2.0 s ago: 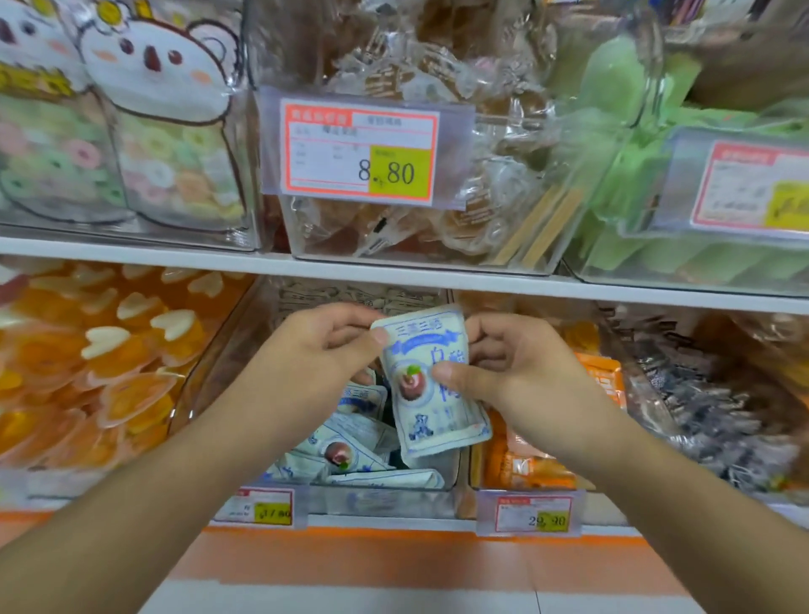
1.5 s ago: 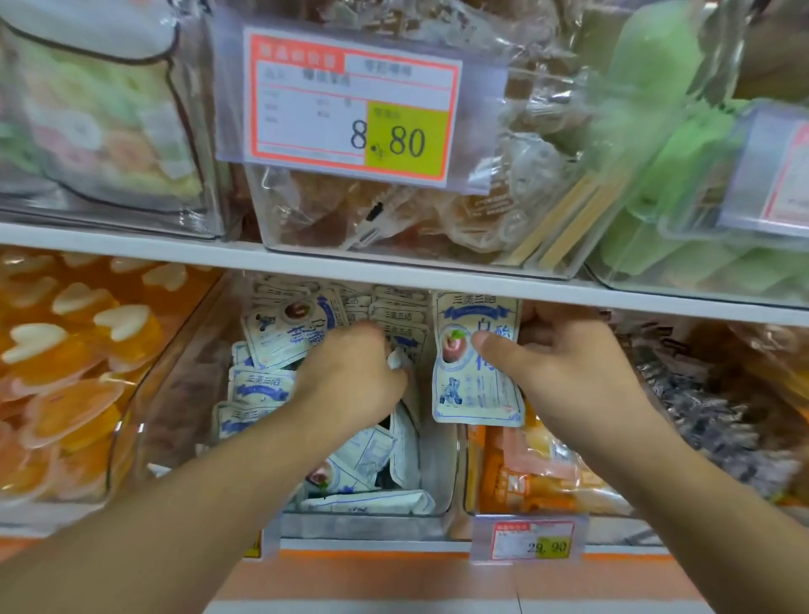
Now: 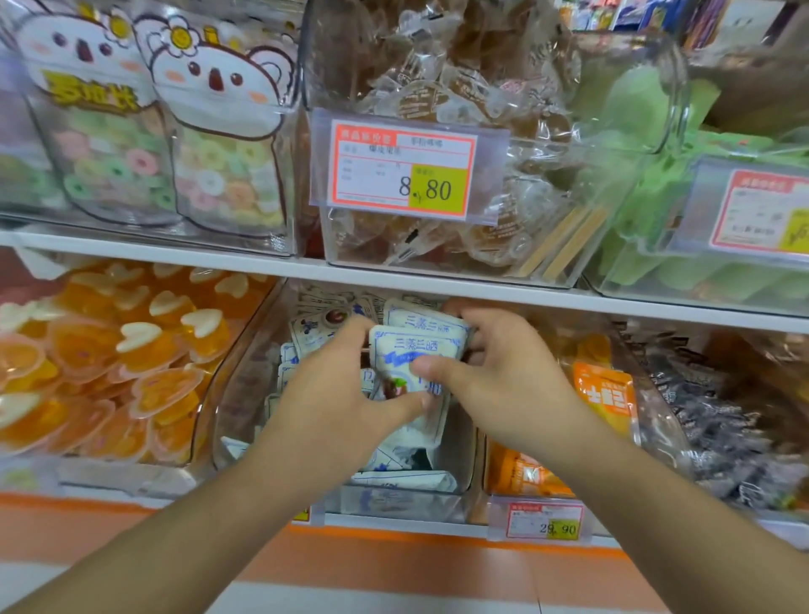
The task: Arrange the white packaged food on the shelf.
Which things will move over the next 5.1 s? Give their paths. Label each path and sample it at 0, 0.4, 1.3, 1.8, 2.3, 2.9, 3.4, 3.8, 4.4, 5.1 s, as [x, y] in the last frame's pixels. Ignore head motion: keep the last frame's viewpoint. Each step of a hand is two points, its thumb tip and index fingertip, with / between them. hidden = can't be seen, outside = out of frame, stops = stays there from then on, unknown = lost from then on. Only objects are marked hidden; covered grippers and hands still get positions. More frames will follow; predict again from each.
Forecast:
white and blue plum packet: [411, 380] [407, 351] [419, 337] [415, 363] [410, 353] [405, 342] [397, 351] [391, 362] [397, 363] [382, 357]
white and blue plum packet: [324, 323] [324, 323] [324, 323] [324, 323] [324, 323] [324, 323] [322, 314] [310, 306] [313, 309] [310, 303]
left hand: [437, 394]/[404, 344] [399, 391]/[393, 364] [426, 350]/[419, 317] [421, 385]/[400, 374] [423, 365]/[395, 354] [411, 382]/[402, 344] [369, 369]/[368, 362] [355, 367]/[366, 351] [377, 368]/[379, 342] [381, 354]/[373, 337]
right hand: [417, 364]/[422, 345] [440, 327]/[443, 316] [438, 342]/[450, 300] [429, 352]/[436, 337] [446, 329]/[439, 325] [447, 327]/[438, 321] [443, 332]/[438, 331] [433, 339]/[427, 340] [438, 343]/[432, 336] [419, 350]/[425, 328]

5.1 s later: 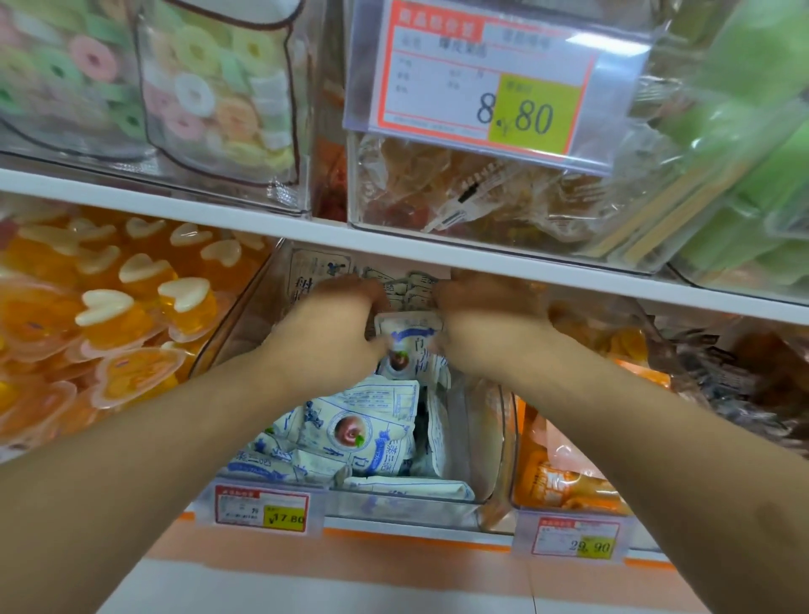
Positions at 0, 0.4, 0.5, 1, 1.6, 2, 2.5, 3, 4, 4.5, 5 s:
white and blue plum packet: [407, 346] [436, 346] [436, 346] [436, 346] [436, 346] [436, 346] [436, 346] [436, 346] hidden hidden hidden
white and blue plum packet: [436, 430] [436, 430] [436, 430] [449, 439] [444, 357] [434, 369] [427, 380] [424, 381] hidden hidden hidden
white and blue plum packet: [316, 276] [322, 287] [322, 287] [322, 287] [322, 287] [322, 287] [322, 287] [322, 287] [312, 278] [342, 325] [463, 357]
left hand: [394, 339]/[386, 320] [436, 413]/[450, 391] [446, 427]/[454, 411] [438, 421]/[451, 425] [416, 334]/[414, 326] [396, 381]/[398, 363] [386, 391]/[395, 386] [382, 428]/[387, 424] [291, 345]/[307, 317] [327, 328]/[280, 290] [422, 385]/[412, 358]
right hand: [436, 336]/[443, 312] [479, 366]/[486, 323] [482, 368]/[488, 328] [484, 365]/[489, 328] [460, 346]/[464, 332] [460, 356]/[461, 343] [458, 350]/[438, 331] [427, 405]/[421, 397] [323, 320]/[349, 266] [382, 322]/[378, 307] [468, 341]/[485, 339]

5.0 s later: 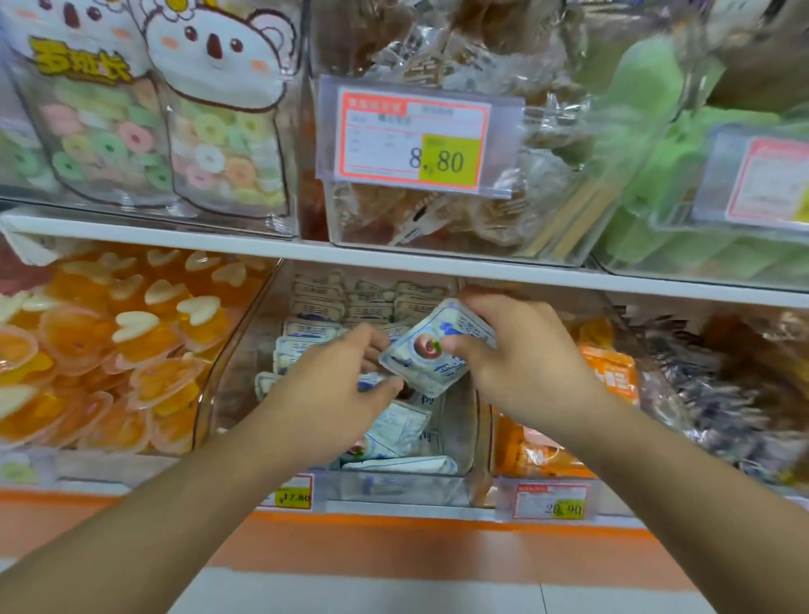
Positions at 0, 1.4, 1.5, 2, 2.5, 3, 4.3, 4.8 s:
white and blue plum packet: [436, 348] [422, 402] [423, 398] [420, 395] hidden hidden hidden hidden
white and blue plum packet: [401, 466] [408, 463] [404, 454] [409, 453] [497, 364] [510, 374] [435, 385] [477, 363]
white and blue plum packet: [386, 433] hidden hidden hidden hidden hidden [360, 371] [363, 360]
left hand: [406, 376]/[397, 354] [407, 446]/[402, 448] [403, 426]/[394, 435] [402, 433]/[397, 433] [433, 420]/[431, 429] [405, 453]/[397, 454] [364, 336]/[392, 342] [378, 358]/[379, 331]
right hand: [442, 336]/[457, 333] [445, 367]/[430, 340] [444, 363]/[430, 340] [427, 395]/[429, 399] [488, 365]/[515, 371] [505, 371]/[528, 380] [439, 395]/[458, 392] [491, 352]/[494, 368]

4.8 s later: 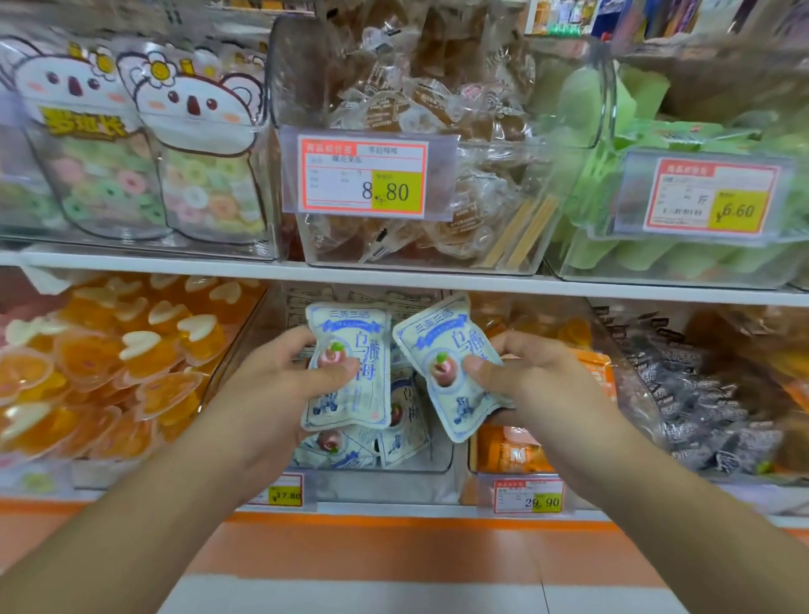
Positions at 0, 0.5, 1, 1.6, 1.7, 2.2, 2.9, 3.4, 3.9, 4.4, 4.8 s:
white and blue plum packet: [450, 366] [306, 327] [268, 318] [357, 339] [371, 343] [369, 381] [339, 409] [339, 421] stops
white and blue plum packet: [348, 367] [352, 359] [305, 353] [369, 375] [383, 383] [389, 404] [365, 422] [370, 428] stops
left hand: [358, 365]/[359, 340] [374, 354]/[361, 329] [326, 358]/[327, 318] [388, 374]/[370, 346] [398, 383]/[376, 336] [398, 434]/[381, 401] [315, 408]/[293, 382] [359, 355]/[350, 353] [379, 355]/[374, 350] [370, 365]/[367, 370] [371, 393]/[370, 377]
right hand: [463, 355]/[467, 370] [447, 362]/[439, 376] [404, 388]/[408, 374] [410, 315]/[412, 320] [418, 309]/[407, 313] [406, 418]/[412, 367] [408, 408]/[355, 362] [417, 335]/[410, 319] [419, 324]/[395, 328] [421, 337]/[421, 343] [402, 369]/[390, 356]

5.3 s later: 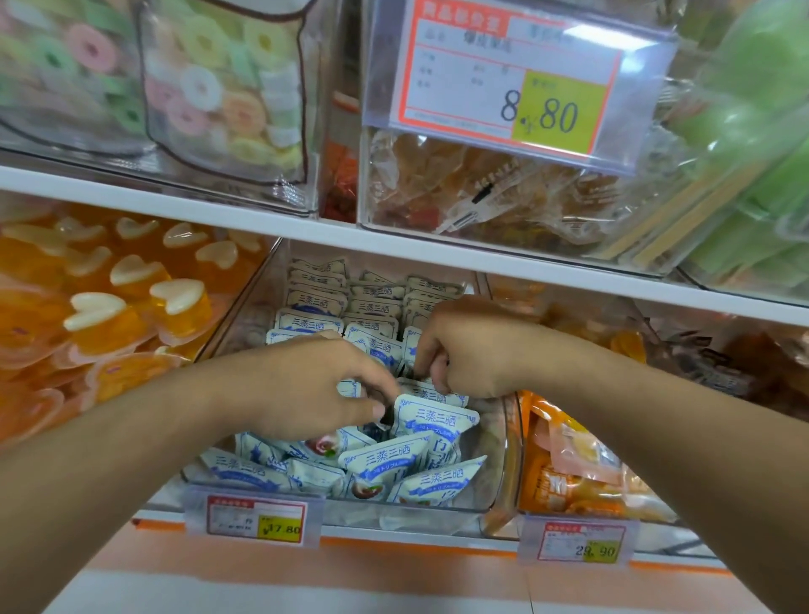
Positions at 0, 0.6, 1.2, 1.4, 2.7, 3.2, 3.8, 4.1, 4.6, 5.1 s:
white and blue plum packet: [382, 465] [382, 465] [382, 465] [382, 465] [382, 465] [382, 465] [369, 463] [361, 469] [375, 470] [422, 463]
white and blue plum packet: [436, 485] [436, 485] [436, 485] [436, 485] [436, 485] [436, 485] [430, 474] [431, 437] [423, 437] [404, 415]
white and blue plum packet: [434, 423] [435, 448] [426, 423] [417, 412] [420, 402] [421, 401] [411, 385] stops
left hand: [394, 407]/[416, 397] [387, 428]/[405, 428] [378, 422]/[392, 430] [380, 407]/[381, 417] [372, 410]/[374, 410] [393, 407]/[386, 405] [371, 447]/[378, 434] [354, 458]/[355, 460] [372, 459]/[383, 444] [360, 461]/[380, 411]
right hand: [449, 367]/[422, 374] [446, 365]/[446, 362] [472, 378]/[471, 369] [445, 389]/[464, 375] [436, 381]/[450, 359] [428, 388]/[429, 341] [453, 441]/[464, 429] [471, 378]/[484, 368] [450, 395]/[455, 387] [434, 433]/[471, 420]

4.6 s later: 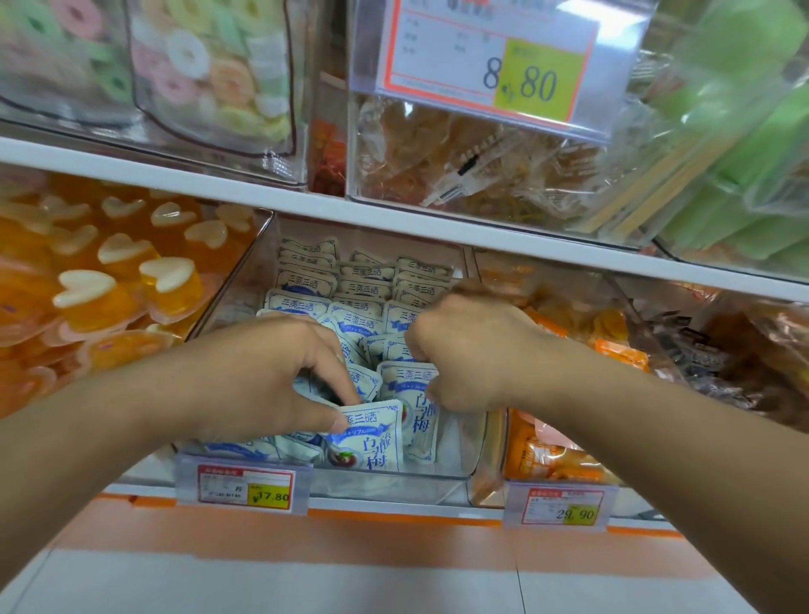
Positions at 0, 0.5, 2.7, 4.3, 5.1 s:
white and blue plum packet: [365, 437] [411, 432] [403, 438] stops
white and blue plum packet: [412, 406] [393, 384] [393, 384] [393, 384] hidden
white and blue plum packet: [355, 325] [355, 325] [354, 336] [344, 330] [337, 328]
white and blue plum packet: hidden hidden hidden [355, 391] [344, 370]
left hand: [363, 429]/[374, 416] [352, 432]/[371, 385] unknown
right hand: [439, 371]/[443, 362] [423, 407]/[459, 392] [380, 316]/[393, 318] [357, 326]/[356, 266] [347, 391]/[366, 364]

